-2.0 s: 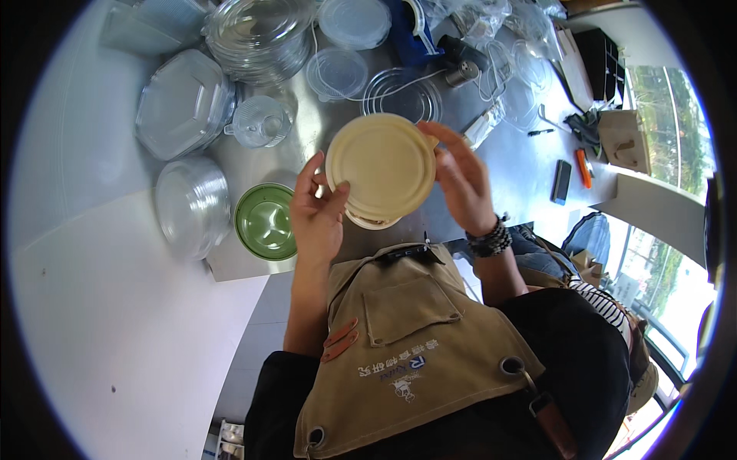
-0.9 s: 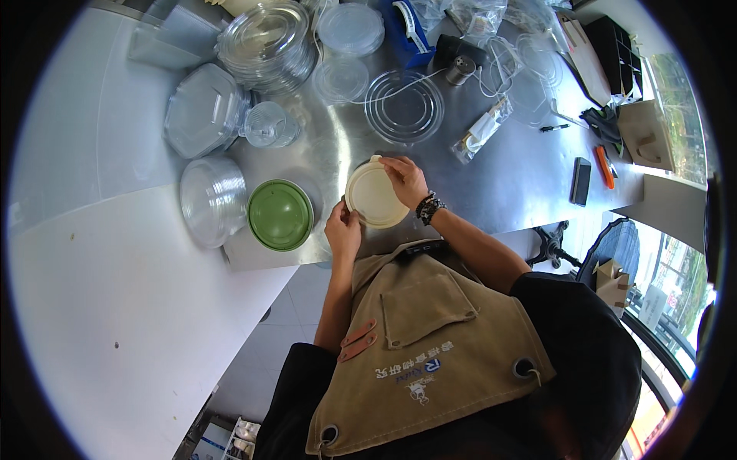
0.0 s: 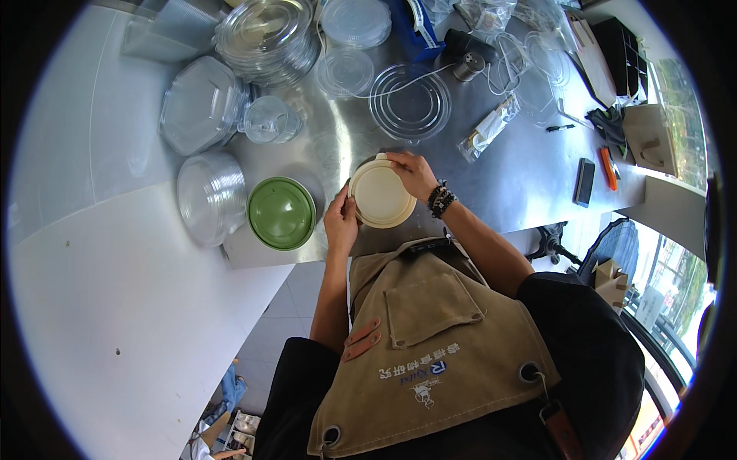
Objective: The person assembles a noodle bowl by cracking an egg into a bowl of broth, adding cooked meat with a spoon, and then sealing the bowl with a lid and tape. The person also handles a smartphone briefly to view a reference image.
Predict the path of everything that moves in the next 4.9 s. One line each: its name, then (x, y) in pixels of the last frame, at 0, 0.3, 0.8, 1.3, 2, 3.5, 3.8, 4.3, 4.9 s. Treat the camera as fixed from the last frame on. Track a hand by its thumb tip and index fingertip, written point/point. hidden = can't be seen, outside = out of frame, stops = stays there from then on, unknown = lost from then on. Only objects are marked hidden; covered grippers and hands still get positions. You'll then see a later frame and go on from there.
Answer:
beige round lid with tab: (382, 193) (383, 193) (383, 194) (386, 196) (395, 199) (398, 196) (401, 200) (361, 215) (270, 226)
left hand: (352, 199)/(348, 187) (351, 199)/(348, 184) (353, 197)/(351, 190) (360, 195)/(362, 193) (373, 170)/(374, 166) (400, 222)/(396, 212) (383, 211)/(387, 216) (341, 224)/(338, 233) (253, 226)/(253, 234)
right hand: (391, 164)/(387, 157) (387, 158)/(387, 156) (385, 155)/(386, 157) (385, 158)/(387, 156) (393, 167)/(395, 163) (412, 219)/(411, 215) (420, 216)/(419, 210) (388, 209)/(391, 206) (295, 232)/(305, 214)

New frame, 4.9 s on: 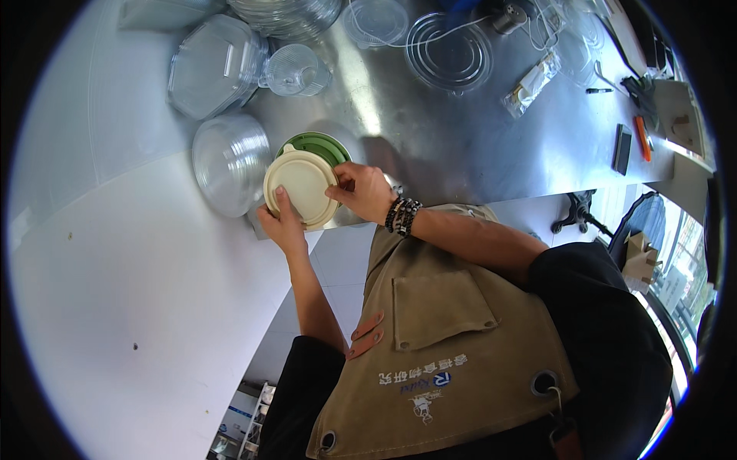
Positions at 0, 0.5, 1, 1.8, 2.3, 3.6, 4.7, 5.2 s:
beige round lid with tab: (301, 190) (305, 181) (372, 160) (447, 148) stops
bowl with green lid: (320, 154) (324, 153) (393, 130) (465, 120) (467, 131) (474, 125) stops
strip of printed white tape: hidden hidden hidden hidden hidden outside (496, 73) (499, 70)
left hand: (281, 192)/(281, 202) (280, 174)/(274, 169) (338, 152)/(320, 149) (419, 137)/(378, 132) (478, 150)/(450, 111) outside (531, 138)/(529, 139) (532, 140)/(532, 143)
right hand: (331, 194)/(340, 174) (322, 181)/(340, 158) (392, 153)/(407, 141) (460, 142)/(468, 136) (454, 141)/(459, 129) (485, 16)/outside (455, 6)/outside outside

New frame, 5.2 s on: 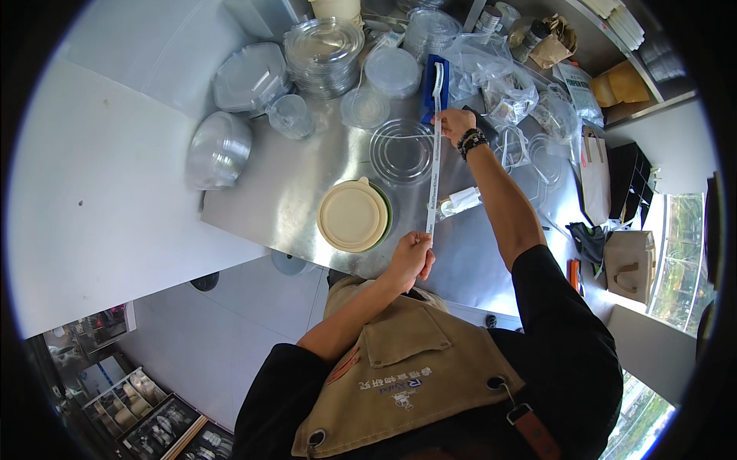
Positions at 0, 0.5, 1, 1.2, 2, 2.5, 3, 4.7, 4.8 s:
strip of printed white tape: (434, 178) (437, 181) (417, 187) (389, 194) (355, 215) stops
brown foil-lined paper bag: (594, 178) (594, 178) (594, 178) (594, 178) (594, 178) (594, 178) (594, 178) (614, 184) (622, 173)
left hand: (430, 238)/(431, 241) (434, 241)/(436, 246) (404, 233)/(403, 238) (327, 232)/(323, 236) (316, 204)/(322, 205) (324, 208)/(330, 208) (323, 204)/(326, 203) (334, 274)/(331, 261) (405, 248)/(404, 238)
right hand: (437, 113)/(438, 113) (438, 115)/(443, 114) (437, 124)/(460, 121) (467, 160)/(484, 162) (401, 234)/(409, 238) (393, 235)/(397, 234) (397, 232)/(397, 231) (595, 199)/(599, 196) (606, 208)/(609, 205)

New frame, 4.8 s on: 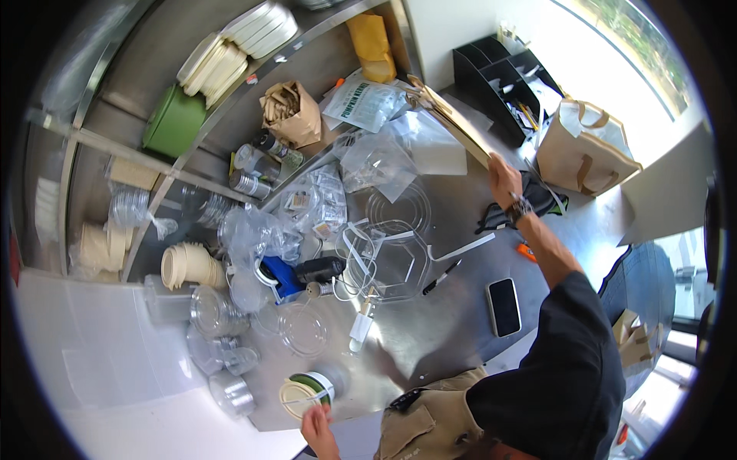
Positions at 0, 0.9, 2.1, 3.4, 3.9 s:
brown foil-lined paper bag: (455, 124) (498, 200) (376, 439) (392, 412) (373, 394)
flat paper bag with red label: hidden (432, 181) (449, 211) stops
left hand: (322, 410)/(320, 403) (429, 180)/(425, 180) (381, 438)/(383, 431) (375, 399)/(347, 372) (352, 395)/(332, 369)
right hand: (491, 166)/(490, 159) (537, 240)/(537, 225) (414, 365)/(413, 356) (397, 388)/(387, 380) (385, 383)/(369, 362)

